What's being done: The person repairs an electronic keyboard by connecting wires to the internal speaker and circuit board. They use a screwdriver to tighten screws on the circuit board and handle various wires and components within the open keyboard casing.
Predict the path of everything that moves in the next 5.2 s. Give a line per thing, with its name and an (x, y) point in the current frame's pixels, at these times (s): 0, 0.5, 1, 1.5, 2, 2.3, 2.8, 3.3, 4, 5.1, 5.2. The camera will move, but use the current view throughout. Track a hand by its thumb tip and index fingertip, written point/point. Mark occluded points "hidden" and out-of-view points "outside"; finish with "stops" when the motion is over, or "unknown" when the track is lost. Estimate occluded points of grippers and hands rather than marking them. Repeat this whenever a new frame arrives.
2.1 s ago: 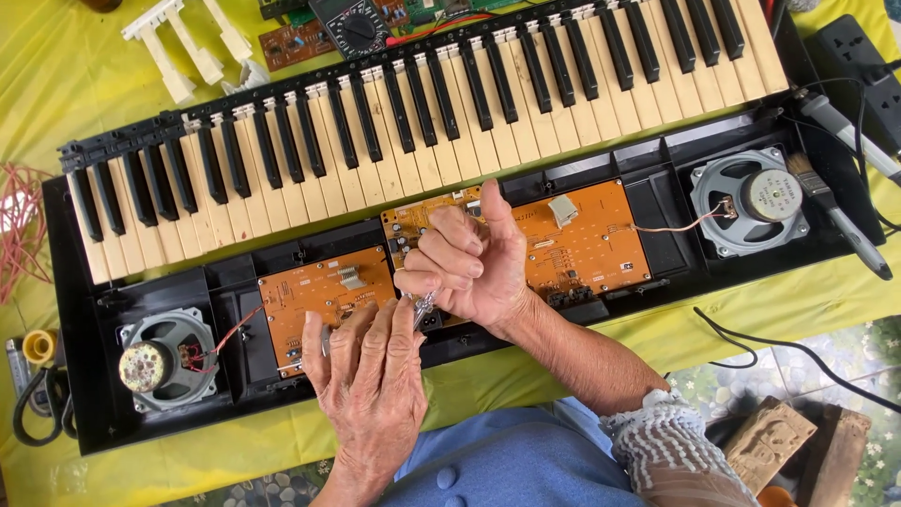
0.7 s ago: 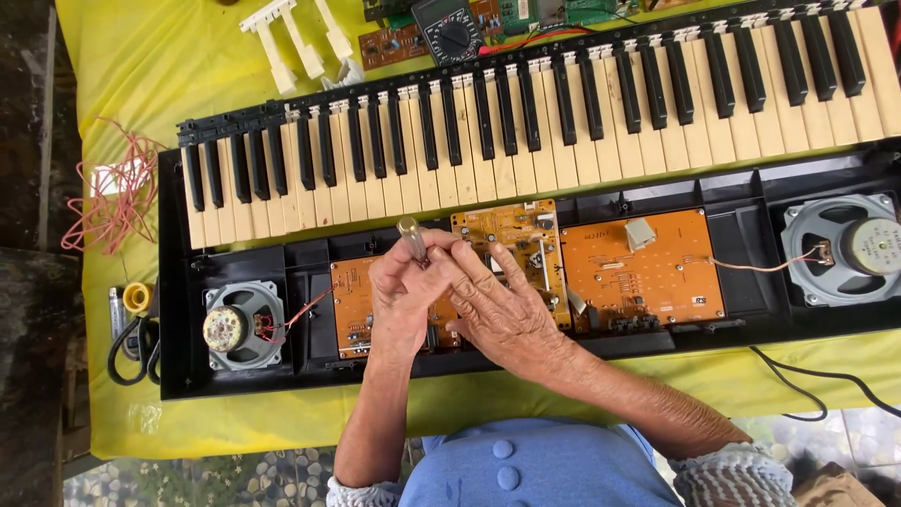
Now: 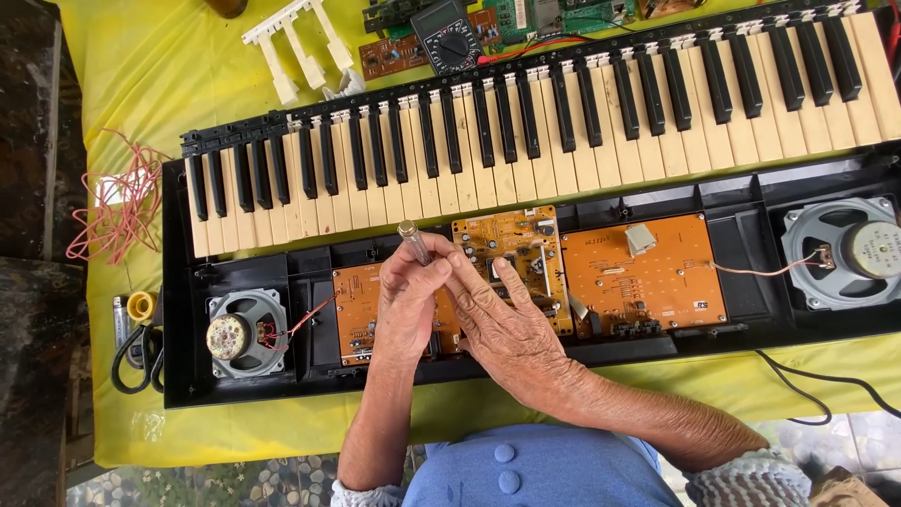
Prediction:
clear-handled tester screwdriver: (421, 253) (410, 245) (407, 240) (399, 244) (395, 250) (395, 250) (393, 247) (396, 244) (401, 249) (400, 240) (400, 241)
left hand: (450, 260)/(451, 249) (431, 262)/(436, 257) (432, 258)/(443, 254) (426, 261)/(438, 258) (434, 266)/(438, 267) (436, 269)/(438, 270) (431, 261)/(442, 258) (434, 256)/(449, 248) (438, 264)/(447, 262) (440, 244)/(449, 236) (439, 243)/(447, 237)
right hand: (453, 336)/(445, 284) (455, 316)/(439, 291) (475, 292)/(435, 275) (467, 300)/(431, 289) (458, 305)/(430, 290) (451, 331)/(424, 310) (450, 316)/(413, 302) (451, 308)/(419, 300) (459, 293)/(436, 272) (469, 282)/(428, 266) (466, 285)/(427, 266)

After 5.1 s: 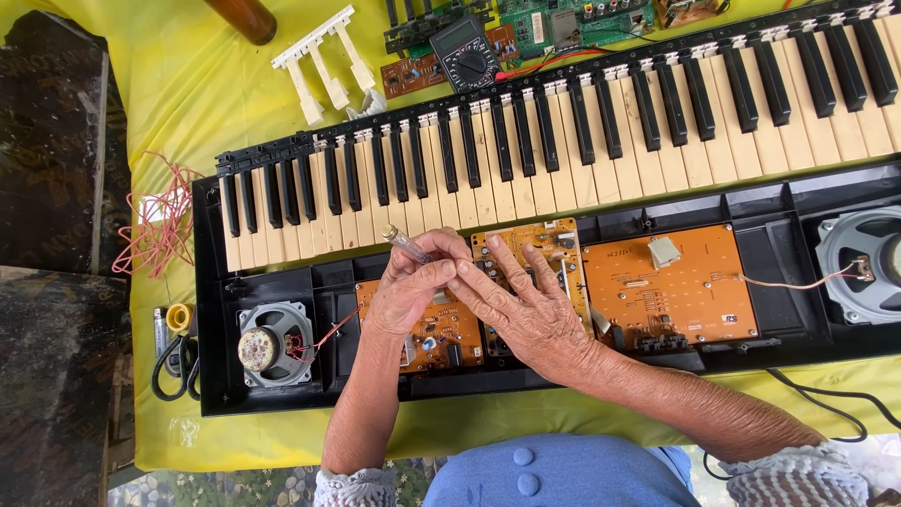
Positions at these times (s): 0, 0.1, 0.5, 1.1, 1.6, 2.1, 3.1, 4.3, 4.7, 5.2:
clear-handled tester screwdriver: (420, 256) (419, 257) (415, 257) (420, 260) (428, 255) (462, 316) (512, 217) (504, 241) (503, 248) (492, 257)
left hand: (458, 259)/(466, 251) (456, 259)/(465, 252) (450, 264)/(464, 256) (463, 300)/(467, 256) (477, 290)/(475, 244) (469, 315)/(469, 296) (180, 367)/(193, 356) (224, 399)/(225, 390) (337, 381)/(342, 365) (348, 340)/(340, 334)
right hand: (487, 297)/(446, 281) (484, 299)/(445, 282) (481, 303)/(439, 292) (466, 324)/(446, 291) (477, 325)/(456, 274) (458, 332)/(446, 298) (525, 236)/(530, 219) (503, 252)/(506, 239) (501, 259)/(504, 244) (493, 273)/(493, 255)

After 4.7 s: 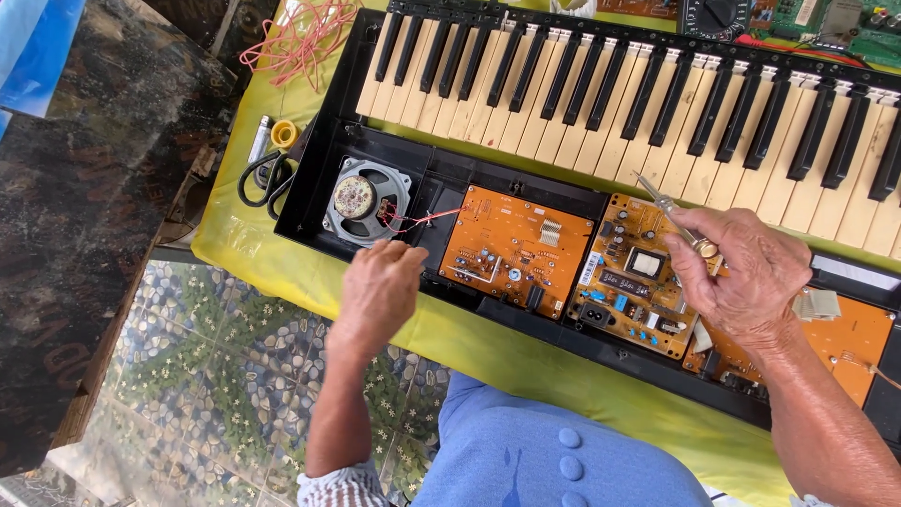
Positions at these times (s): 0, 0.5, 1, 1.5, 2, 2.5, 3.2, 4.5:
clear-handled tester screwdriver: (676, 215) (664, 219) (663, 218) (663, 220) (659, 220) (659, 223) (394, 247) (408, 207)
left hand: (415, 262)/(422, 252) (434, 232)/(426, 223) (436, 233)/(431, 233) (428, 236)/(429, 236) (423, 234)/(413, 220) (423, 239)/(420, 243) (328, 274)/(337, 271) (313, 224)/(302, 214)
right hand: (667, 226)/(678, 213) (657, 235)/(665, 217) (656, 234)/(664, 220) (656, 233)/(662, 222) (654, 233)/(662, 220) (652, 236)/(661, 218) (306, 293)/(315, 281) (372, 245)/(379, 254)

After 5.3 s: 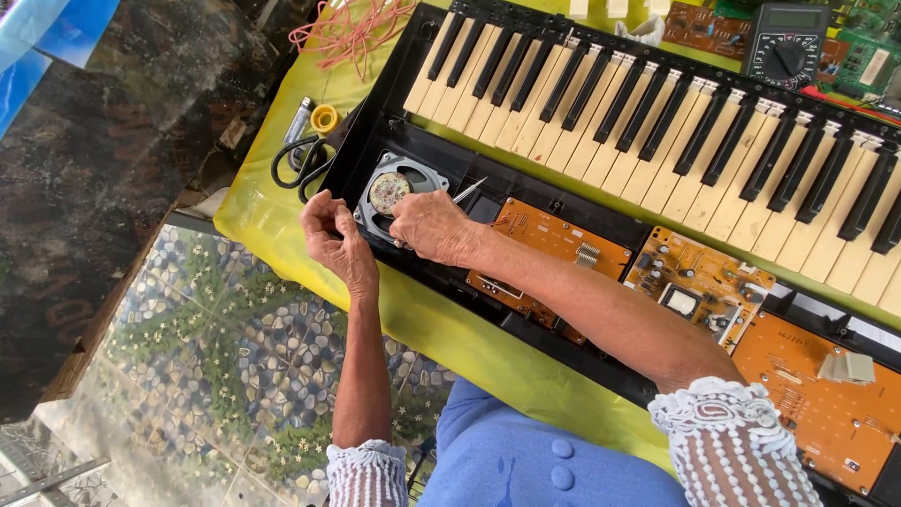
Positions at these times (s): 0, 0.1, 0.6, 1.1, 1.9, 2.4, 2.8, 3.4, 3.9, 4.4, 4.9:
clear-handled tester screwdriver: (439, 211) (439, 211) (439, 210) (432, 210) (435, 215) (450, 218) (448, 220) (444, 218) (380, 250) (390, 244) (390, 239)
left hand: (337, 207)/(327, 193) (337, 206)/(328, 193) (342, 207)/(334, 195) (347, 207)/(337, 196) (346, 205)/(338, 194) (349, 205)/(340, 193) (351, 205)/(342, 194) (356, 230)/(352, 215) (399, 259)/(396, 258) stops
right hand: (406, 236)/(412, 238) (407, 232)/(411, 240) (401, 240)/(410, 241) (405, 239)/(411, 245) (404, 237)/(410, 242) (400, 242)/(401, 231) (412, 244)/(410, 243) (409, 241)/(409, 238) (354, 253)/(375, 241) (369, 250)/(383, 235) (371, 245)/(382, 227)

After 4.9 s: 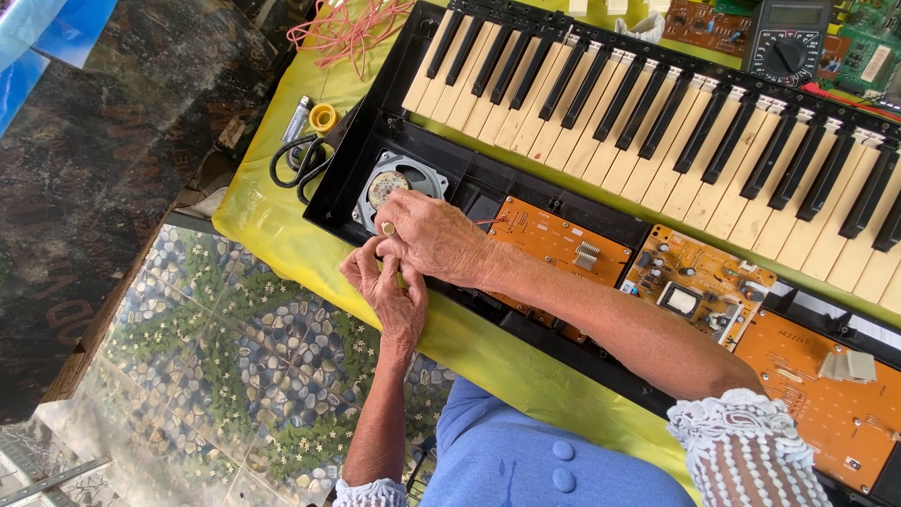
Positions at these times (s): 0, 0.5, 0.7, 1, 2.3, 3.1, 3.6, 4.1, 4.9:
clear-handled tester screwdriver: (391, 242) hidden hidden hidden hidden (386, 227) (396, 219) (523, 163) (503, 176)
left hand: (402, 261)/(403, 260) (405, 267)/(403, 257) (406, 271)/(401, 258) (408, 273)/(400, 254) (400, 242)/(396, 248) (399, 237)/(393, 235) (407, 239)/(401, 225) (419, 242)/(413, 223) (416, 243)/(418, 225)
right hand: (372, 248)/(383, 229) (372, 233)/(344, 213) (364, 232)/(343, 220) (363, 239)/(350, 224) (359, 254)/(368, 242) (364, 245)/(375, 220) (378, 241)/(388, 215) (461, 186)/(470, 182) (456, 188)/(461, 180)

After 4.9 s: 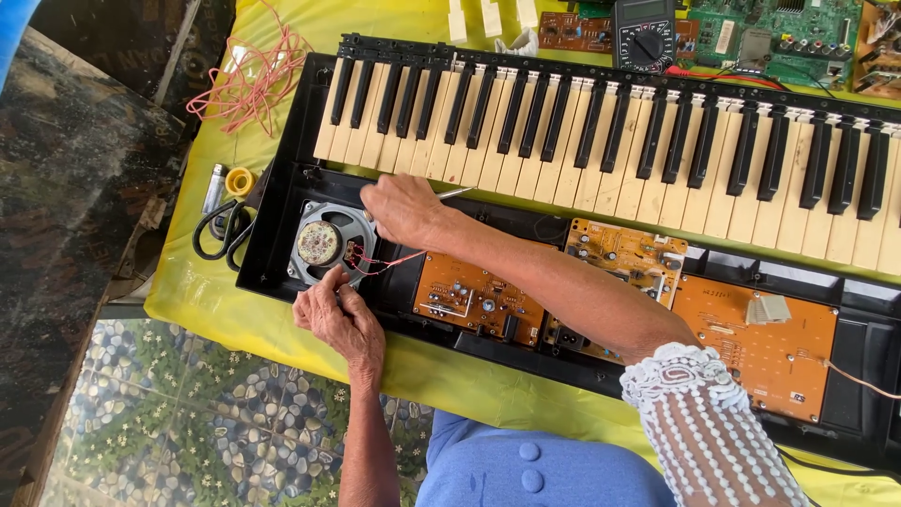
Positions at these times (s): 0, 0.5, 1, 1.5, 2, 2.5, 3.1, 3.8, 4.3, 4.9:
clear-handled tester screwdriver: (424, 201) (404, 203) (411, 203) (399, 200) (405, 212) (401, 218) (411, 212) (398, 208) (403, 211) (407, 211)
right hand: (381, 222)/(384, 214) (369, 222)/(370, 215) (370, 222)/(376, 218) (369, 222)/(369, 226) (366, 218)/(368, 221) (363, 223)/(368, 224) (366, 218)/(370, 218) (359, 220)/(363, 220) (360, 221)/(362, 214) (370, 214)/(363, 203)

